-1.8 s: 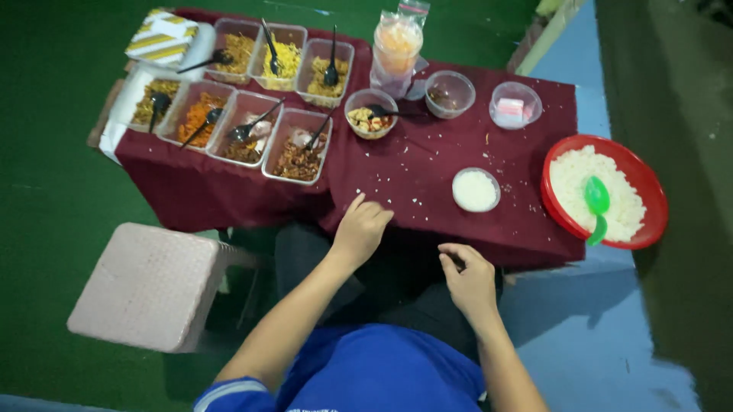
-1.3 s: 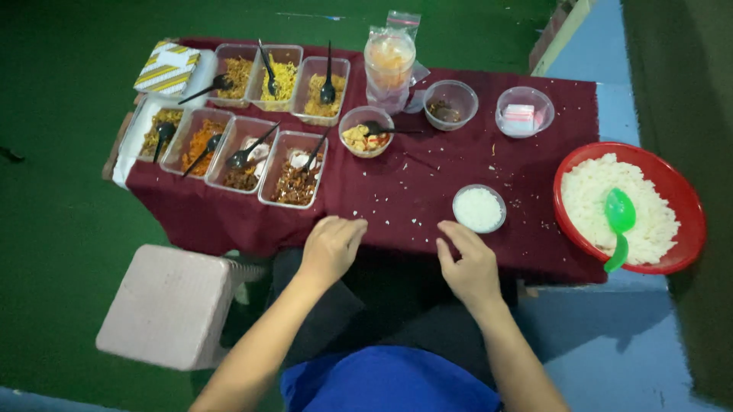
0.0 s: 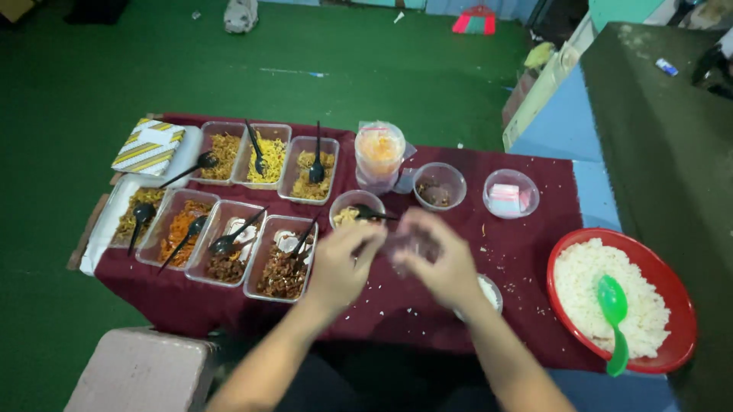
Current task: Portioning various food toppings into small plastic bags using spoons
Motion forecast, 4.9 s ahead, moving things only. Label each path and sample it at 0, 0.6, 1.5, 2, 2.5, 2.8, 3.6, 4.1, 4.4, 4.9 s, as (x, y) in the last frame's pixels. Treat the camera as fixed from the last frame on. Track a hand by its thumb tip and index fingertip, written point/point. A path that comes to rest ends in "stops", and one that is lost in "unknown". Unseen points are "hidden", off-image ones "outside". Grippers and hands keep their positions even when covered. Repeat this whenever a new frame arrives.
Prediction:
small clear zip bag: (403, 246) (442, 329) (384, 357) (383, 348) (400, 346) (382, 338) (342, 306) (331, 298) (333, 292) (332, 305)
round clear cup of tofu and chili topping: (356, 213) (356, 213) (356, 213) (356, 213) (356, 213) (356, 213) (356, 213) (356, 213) (357, 215) (377, 274)
left hand: (383, 238)/(385, 235) (430, 323)/(431, 312) (408, 385)/(400, 380) (389, 370)/(393, 369) (392, 345)/(395, 340) (378, 347)/(383, 347) (337, 319)/(336, 314) (327, 307)/(324, 303) (330, 301)/(327, 297) (325, 315)/(323, 311)
right hand: (394, 256)/(403, 220) (459, 325)/(473, 311) (406, 373)/(399, 365) (399, 358)/(402, 358) (401, 365)/(408, 344) (405, 352)/(410, 333) (401, 210)/(398, 209) (404, 208)/(398, 211) (382, 223)/(384, 225) (413, 287)/(409, 280)

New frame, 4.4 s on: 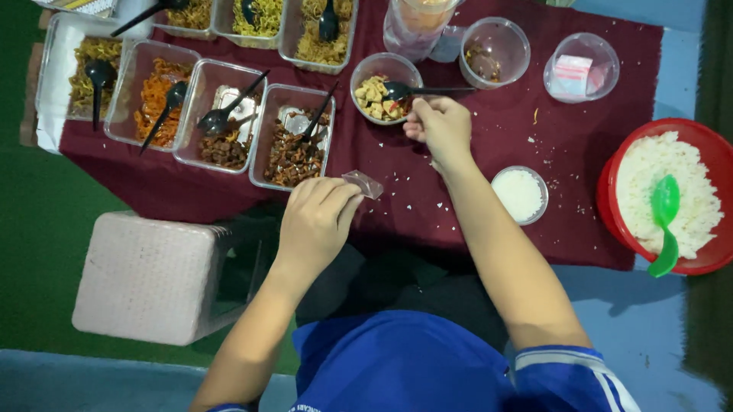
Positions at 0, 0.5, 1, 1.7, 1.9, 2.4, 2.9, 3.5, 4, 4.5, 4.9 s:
small clear zip bag: (363, 184) (362, 200) (364, 201) (396, 187) (409, 180) (402, 184) (391, 186) (394, 188) (389, 185) (389, 182) (394, 180)
round clear cup of tofu and chili topping: (386, 89) (415, 165) (416, 190) stops
black plastic spork: (420, 90) (420, 90) (441, 174) (469, 170) (481, 174) (478, 175) (455, 191) (446, 189) (437, 182) (460, 172) (447, 179)
left hand: (361, 195)/(358, 190) (356, 210)/(353, 207) (361, 209)/(355, 206) (398, 192)/(389, 189) (410, 185)/(404, 179) (403, 185)/(397, 182) (384, 189)/(382, 189) (390, 191)/(386, 192) (389, 192)/(383, 186) (388, 190)/(381, 184) (399, 184)/(393, 179)
right hand: (416, 101)/(416, 104) (450, 181)/(444, 173) (470, 175)/(461, 176) (510, 174)/(512, 172) (523, 185)/(524, 184) (507, 180)/(507, 182) (476, 195)/(474, 194) (467, 193)/(468, 193) (451, 192)/(452, 190) (496, 184)/(496, 181) (469, 195)/(474, 191)

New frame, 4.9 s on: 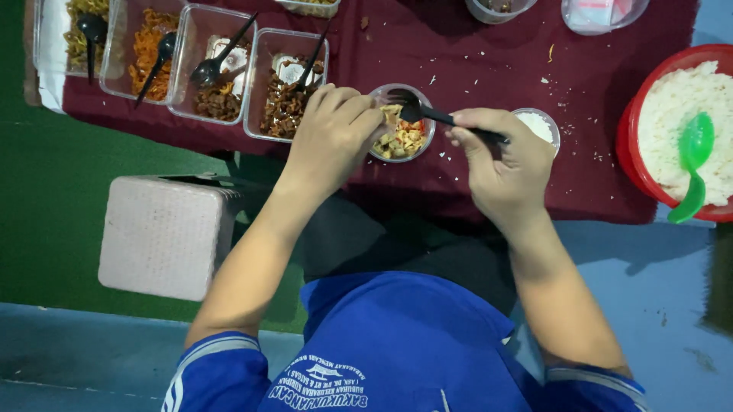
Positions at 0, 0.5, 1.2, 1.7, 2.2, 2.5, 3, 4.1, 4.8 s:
small clear zip bag: (381, 119) (382, 122) (383, 123) (387, 128) (387, 127) (384, 129) (381, 120) (366, 118) (362, 115)
black plastic spork: (438, 116) (418, 118) (417, 101) (415, 108) (406, 105) (416, 108) (427, 99) (422, 132) (421, 128)
left hand: (387, 124)/(380, 118) (376, 121)/(374, 119) (373, 123)/(379, 119) (380, 128)/(385, 123) (387, 132)/(391, 121) (375, 127)/(382, 112) (366, 114)/(383, 113) (358, 119)/(360, 114) (354, 120)/(354, 114)
right hand: (454, 123)/(458, 118) (433, 125)/(425, 135) (430, 107)/(425, 103) (425, 113)/(420, 106) (414, 109)/(401, 100) (427, 115)/(419, 101) (443, 103)/(440, 95) (447, 135)/(446, 129) (446, 134)/(444, 127)

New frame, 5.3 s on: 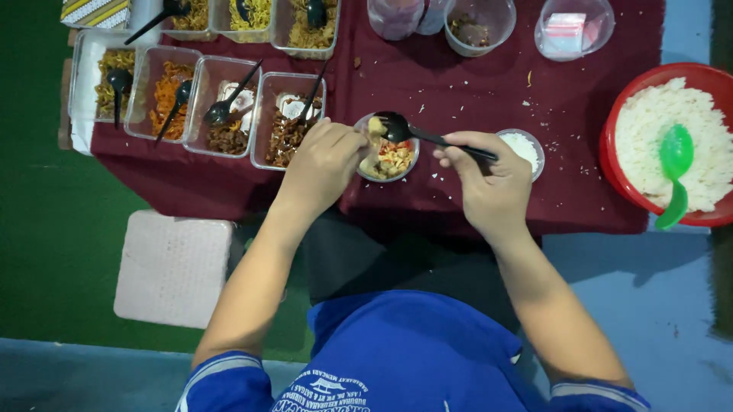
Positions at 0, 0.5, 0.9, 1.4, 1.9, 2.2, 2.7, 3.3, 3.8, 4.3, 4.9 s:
small clear zip bag: (371, 149) (369, 149) (355, 140) (350, 140) (346, 133) (344, 131) (361, 149) (370, 150) (371, 148) (368, 131) (409, 182)
black plastic spork: (426, 136) (414, 141) (420, 154) (392, 160) (404, 153) (424, 150) (440, 142) (415, 131) (408, 127) (411, 154) (407, 157)
left hand: (365, 146)/(365, 143) (368, 150)/(363, 146) (356, 135)/(351, 129) (348, 143)/(344, 139) (337, 140)/(334, 141) (339, 137)/(335, 137) (361, 145)/(359, 139) (368, 152)/(361, 149) (367, 151)/(361, 147) (368, 127)/(358, 126) (413, 166)/(414, 156)
right hand: (445, 145)/(447, 138) (433, 147)/(429, 144) (434, 151)/(429, 149) (405, 168)/(401, 161) (426, 160)/(425, 153) (449, 158)/(447, 151) (470, 151)/(468, 144) (432, 135)/(423, 133) (424, 132)/(416, 126) (423, 160)/(421, 154) (413, 172)/(412, 162)

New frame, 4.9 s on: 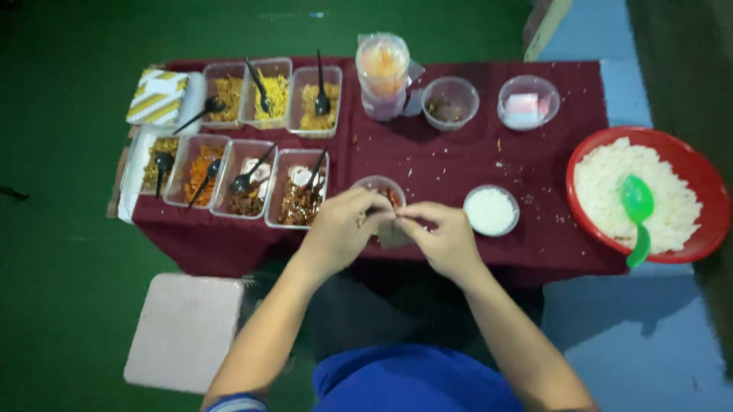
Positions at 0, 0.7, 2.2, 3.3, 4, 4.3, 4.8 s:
small clear zip bag: (392, 229) (416, 255) (481, 246) (435, 213) stops
left hand: (394, 215)/(394, 207) (413, 252)/(412, 247) (400, 234)/(390, 221) (363, 224)/(361, 222) (363, 220)/(361, 211) (351, 221)/(349, 214) (335, 225)/(332, 219)
right hand: (396, 221)/(394, 213) (413, 251)/(412, 248) (501, 234)/(502, 235) (460, 229)/(488, 186) (448, 191)/(467, 160) (396, 97)/(399, 84) (391, 44)/(386, 49)

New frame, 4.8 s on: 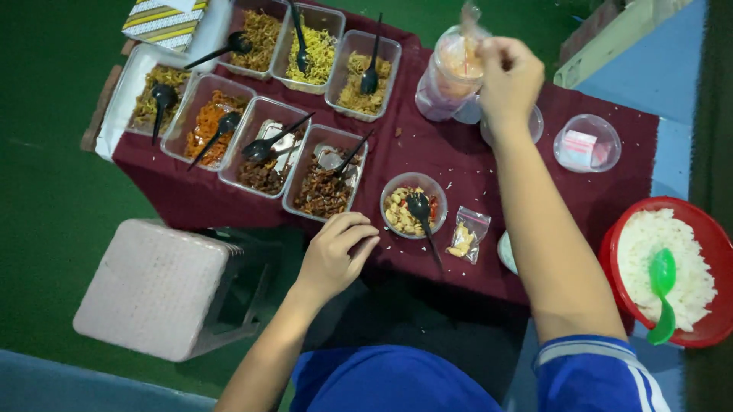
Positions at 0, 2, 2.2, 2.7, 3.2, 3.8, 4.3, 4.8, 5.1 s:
small clear zip bag: (471, 29) (518, 241) (474, 275) (418, 291) (384, 296) (347, 270) (324, 279) (317, 284) (349, 279)
round clear cup of tofu and chili topping: (413, 205) (413, 205) (413, 205) (413, 205) (435, 158) (451, 144) stops
rectangular clear tub of reddish-brown topping: (326, 174) (326, 174) (326, 174) (326, 174) (326, 174) (326, 174) (325, 176) (372, 231) (407, 253)
right hand: (488, 44)/(480, 48) (526, 247)/(532, 244) (487, 273)/(491, 265) (458, 211)/(463, 204) (460, 171)/(454, 172) (484, 174)/(484, 171) (344, 198)/(346, 196) (411, 237)/(408, 234) (437, 238)/(433, 230)

